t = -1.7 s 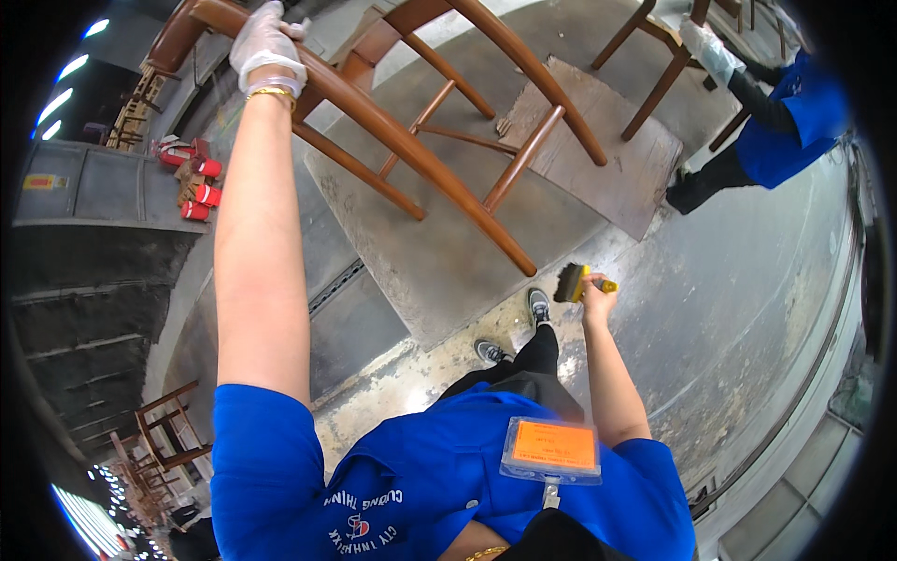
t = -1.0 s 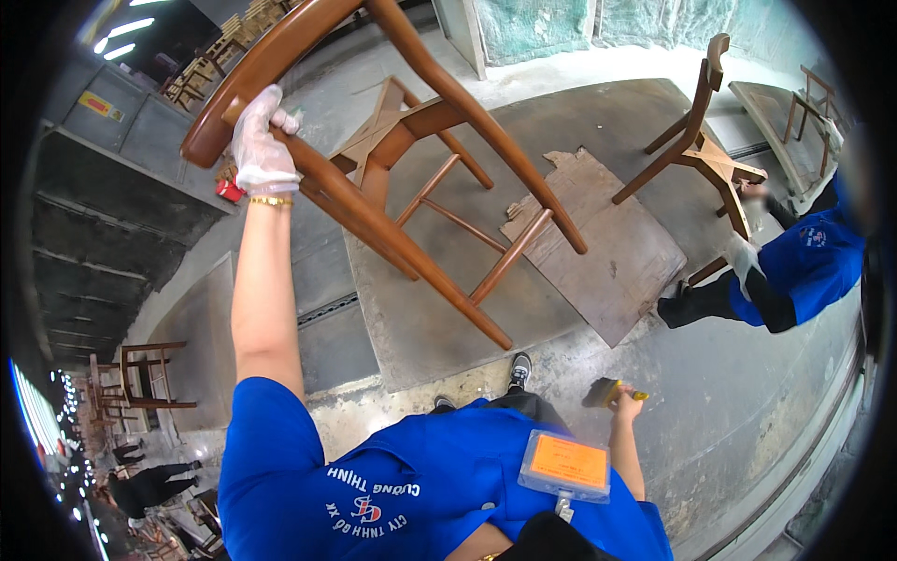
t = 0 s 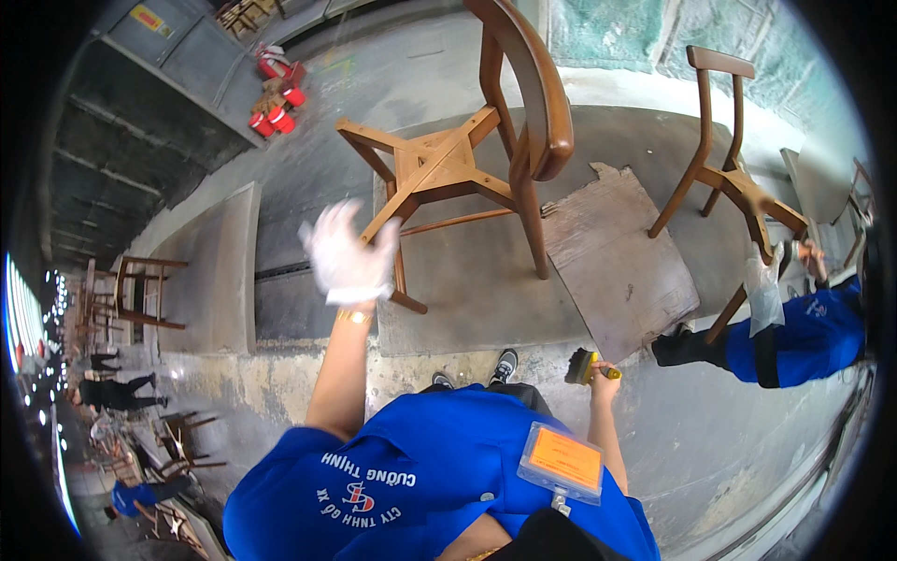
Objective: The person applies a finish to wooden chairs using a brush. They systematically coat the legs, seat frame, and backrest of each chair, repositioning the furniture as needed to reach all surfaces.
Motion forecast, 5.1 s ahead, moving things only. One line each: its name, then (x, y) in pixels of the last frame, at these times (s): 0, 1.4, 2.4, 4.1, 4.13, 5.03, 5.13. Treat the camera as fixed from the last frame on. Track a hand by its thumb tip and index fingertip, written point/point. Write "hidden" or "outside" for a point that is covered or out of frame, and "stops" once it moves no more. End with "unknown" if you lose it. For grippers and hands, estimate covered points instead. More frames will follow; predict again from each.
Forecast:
brown wooden chair frame: (446, 165) (449, 121) (426, 120) (465, 123) (473, 122) (502, 117) (495, 118)
yellow-handled paintbrush: (590, 367) (570, 256) (501, 144) (458, 334) (466, 312) (598, 298) (596, 273)
left hand: (398, 229)/(365, 206) (353, 176)/(338, 167) (351, 152)/(351, 150) (393, 140)/(395, 128) (396, 143)/(396, 129) (416, 132)/(414, 119) (418, 132)/(417, 119)
right hand: (593, 367)/(594, 365) (575, 261)/(581, 264) (501, 166)/(496, 164) (461, 337)/(460, 338) (474, 319)/(472, 320) (601, 288)/(603, 291) (593, 273)/(593, 275)

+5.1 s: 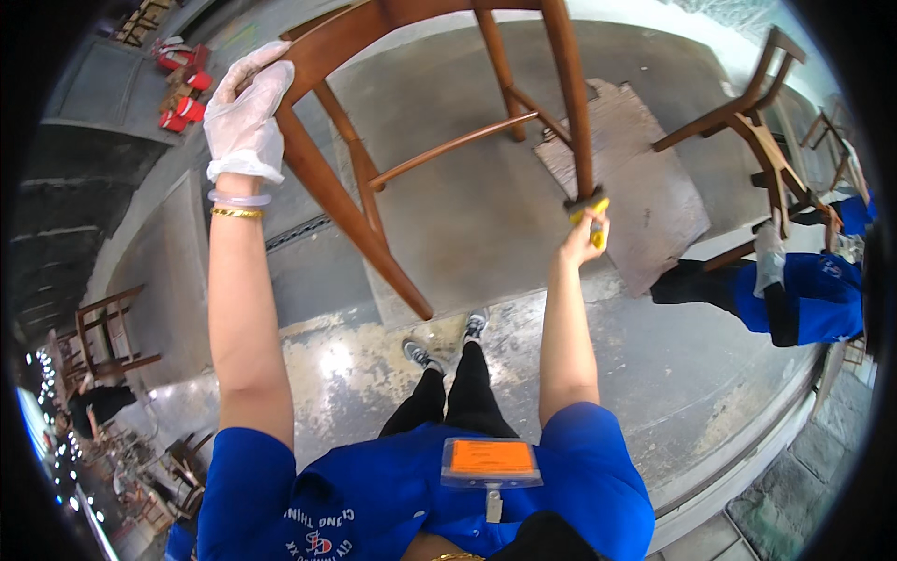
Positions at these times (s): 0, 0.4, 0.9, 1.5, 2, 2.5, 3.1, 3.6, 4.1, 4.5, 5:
brown wooden chair frame: (413, 14) (355, 46) (375, 40) (432, 25) (478, 21) (492, 7) (518, 22) (554, 85) (532, 85) stops
yellow-handled paintbrush: (590, 213) (439, 184) (425, 176) (416, 144) (520, 95) (579, 140) (584, 298) (575, 340) (579, 331) (476, 368) (313, 409)
left hand: (283, 67)/(279, 48) (285, 63)/(280, 43) (308, 68)/(300, 49) (338, 104)/(335, 76) (366, 110)/(364, 82) (361, 108)/(360, 77) (416, 153)/(394, 129) (441, 197)/(428, 179) (412, 264)/(409, 259) (354, 443)/(352, 439) (417, 482)/(415, 480)
right hand: (585, 213)/(586, 216) (447, 205)/(452, 207) (435, 181)/(441, 181) (416, 138)/(417, 133) (514, 98)/(512, 94) (556, 144)/(559, 140) (577, 312)/(577, 307) (575, 341)/(576, 339) (562, 335)/(570, 337) (505, 293)/(513, 290) (389, 329)/(389, 324)

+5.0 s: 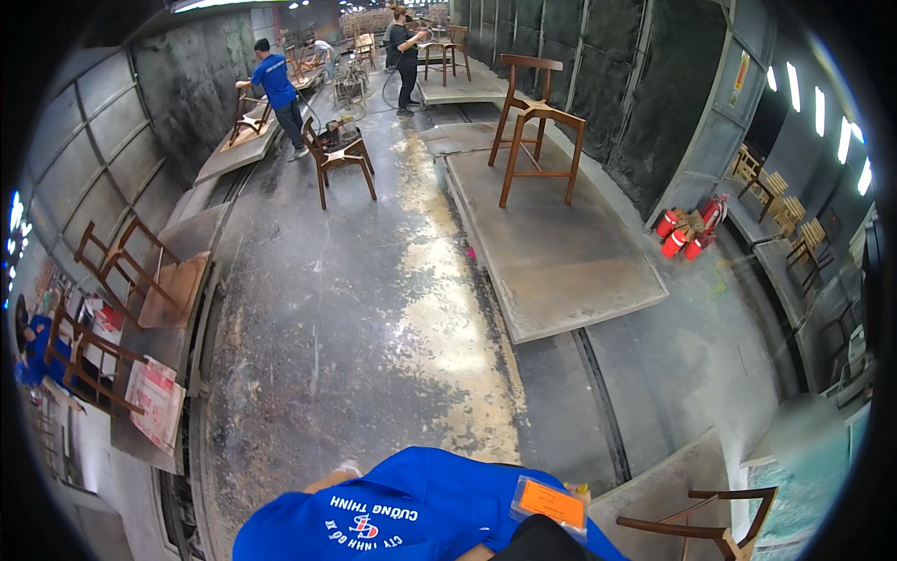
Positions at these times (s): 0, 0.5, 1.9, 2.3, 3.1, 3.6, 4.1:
yellow-handled paintbrush: (557, 457) (546, 303) (499, 226) (507, 209) (517, 205) (522, 187) (491, 211)
left hand: (369, 485)/(363, 478) (367, 395)/(361, 400) (469, 164)/(472, 168) (525, 140)/(523, 135) (493, 125)/(504, 119) (504, 111)/(507, 116) (512, 124)/(510, 126)
right hand: (561, 490)/(566, 489) (572, 298)/(560, 294) (511, 222)/(504, 224) (516, 205)/(512, 210) (522, 203)/(522, 206) (526, 187)/(525, 188) (498, 211)/(499, 214)

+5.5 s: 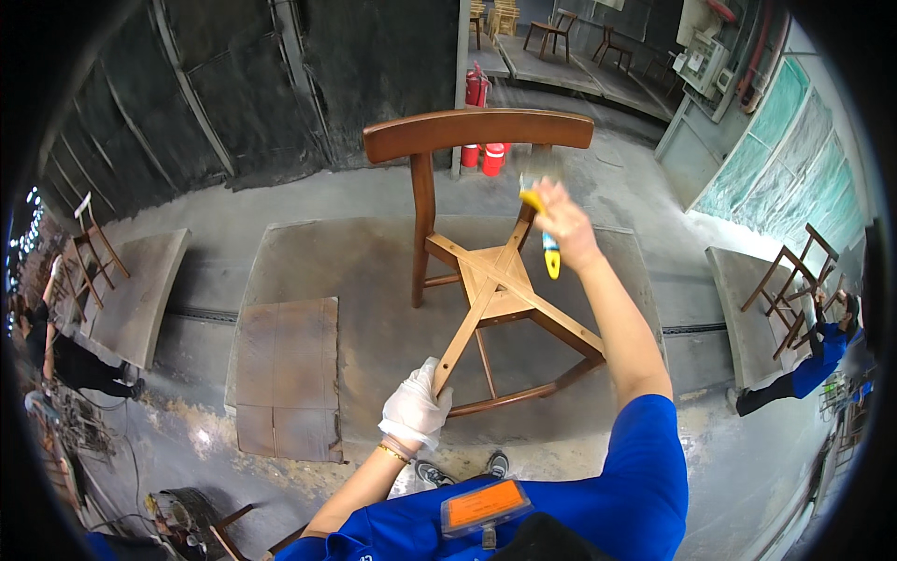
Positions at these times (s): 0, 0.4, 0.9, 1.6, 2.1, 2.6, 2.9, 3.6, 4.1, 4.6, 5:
brown wooden chair frame: (496, 278) (499, 279) (507, 289) (528, 280) (504, 231) (487, 194) (472, 183) (484, 189) (494, 197) (483, 202) (506, 201)
yellow-handled paintbrush: (538, 215) (528, 242) (438, 249) (461, 256) (672, 291) (591, 372) (610, 346) (629, 276) (531, 217) (535, 207) (516, 224)
left hand: (447, 389)/(434, 361) (450, 391)/(438, 361) (460, 390)/(446, 361) (458, 381)/(441, 368) (441, 289)/(427, 284) (417, 213)/(413, 209) (413, 194)/(409, 190) (428, 193)/(421, 191) (446, 208)/(441, 204) (437, 184)/(431, 189) (432, 173)/(431, 180)
right hand: (547, 222)/(544, 219) (536, 245)/(529, 244) (453, 252)/(451, 259) (464, 275)/(466, 273) (674, 304)/(679, 302) (595, 359)/(602, 359) (618, 348)/(620, 346) (638, 264)/(636, 258) (523, 226)/(522, 222) (532, 210)/(534, 210) (517, 226)/(522, 230)

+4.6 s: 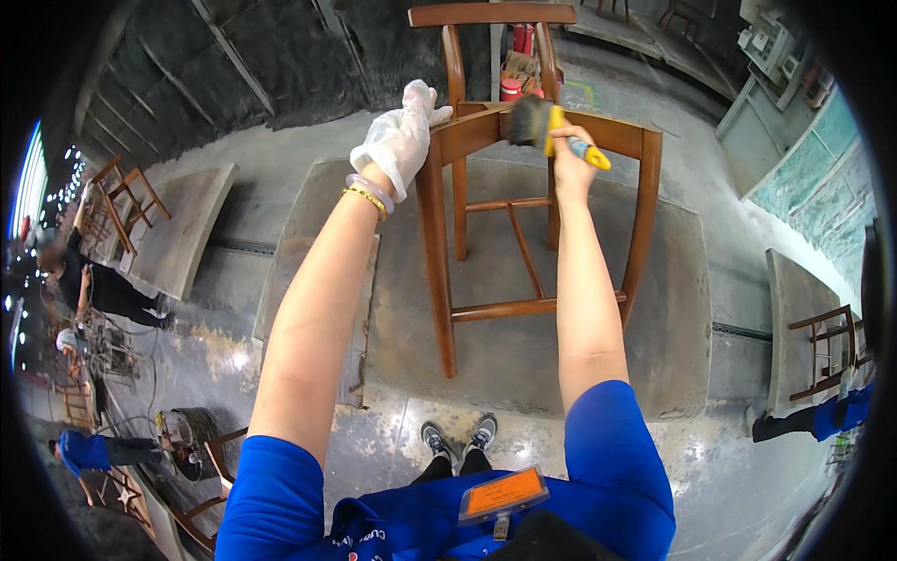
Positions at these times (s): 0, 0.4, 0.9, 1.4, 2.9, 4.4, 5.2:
brown wooden chair frame: (498, 123) (526, 126) (521, 125) (538, 117) (588, 161) (603, 153) (603, 150)
yellow-handled paintbrush: (556, 132) (518, 136) (466, 322) (462, 348) (548, 208) (601, 258) (507, 361)
left hand: (423, 86)/(431, 100) (415, 73)/(431, 91) (457, 78)/(462, 89) (484, 116)/(491, 94) (525, 185)/(528, 171) (563, 126)/(552, 130) (550, 143)/(544, 141)
right hand: (553, 135)/(554, 134) (521, 138)/(525, 142) (481, 322)/(475, 321) (479, 364)/(477, 361) (553, 222)/(548, 223) (604, 276)/(603, 273) (510, 388)/(504, 381)

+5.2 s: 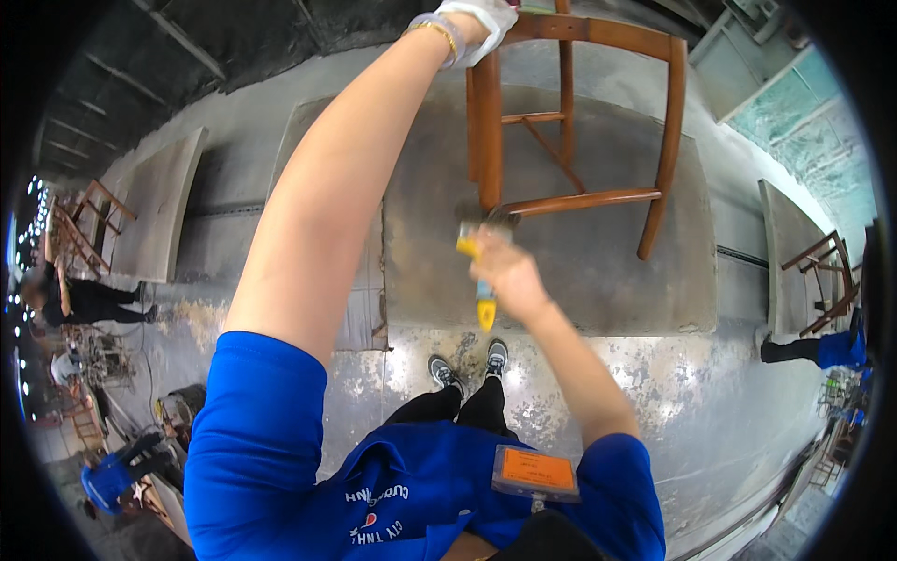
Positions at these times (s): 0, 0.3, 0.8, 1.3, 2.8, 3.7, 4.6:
brown wooden chair frame: (554, 28) (570, 49) (615, 113) (643, 127) (677, 135) (690, 127) (675, 118)
yellow-handled paintbrush: (479, 257) (551, 373) (595, 433) (627, 428) (672, 340) (748, 218) (705, 139)
left hand: (495, 25)/(490, 25) (530, 91)/(533, 97) (574, 208)/(571, 213) (678, 195)/(675, 207) (631, 35)/(625, 50) (640, 33)/(637, 39) (661, 41)/(653, 48)
right hand: (486, 286)/(479, 278) (547, 378)/(545, 374) (592, 432)/(592, 433) (623, 424)/(625, 425) (685, 328)/(686, 327) (739, 228)/(738, 233) (695, 155)/(698, 156)

